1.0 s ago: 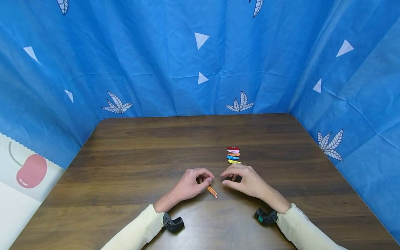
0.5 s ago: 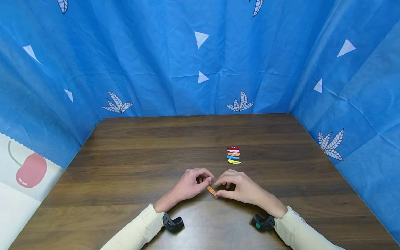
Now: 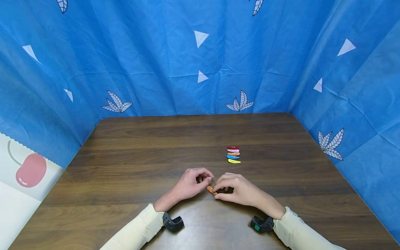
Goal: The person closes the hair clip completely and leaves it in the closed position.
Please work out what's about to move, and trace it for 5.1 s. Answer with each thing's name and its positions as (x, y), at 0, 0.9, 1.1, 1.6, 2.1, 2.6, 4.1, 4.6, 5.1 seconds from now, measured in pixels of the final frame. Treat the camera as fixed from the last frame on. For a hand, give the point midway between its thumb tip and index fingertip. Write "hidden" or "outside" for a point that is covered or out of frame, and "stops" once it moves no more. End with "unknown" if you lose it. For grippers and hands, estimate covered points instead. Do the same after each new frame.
orange snap hair clip: (212, 190) (217, 182) (216, 180) (217, 179) (216, 180) stops
right hand: (214, 197) (219, 182) (220, 180) (220, 180) (217, 183) stops

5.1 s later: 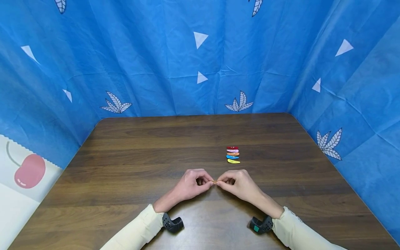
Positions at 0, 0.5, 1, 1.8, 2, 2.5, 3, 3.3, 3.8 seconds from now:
orange snap hair clip: (215, 183) (215, 181) (216, 181) (216, 181) (216, 181) (216, 181) (224, 175) (229, 169) (233, 167)
right hand: (217, 185) (217, 183) (218, 183) (217, 184) (218, 184) (219, 183) (228, 177) (233, 172) (236, 170)

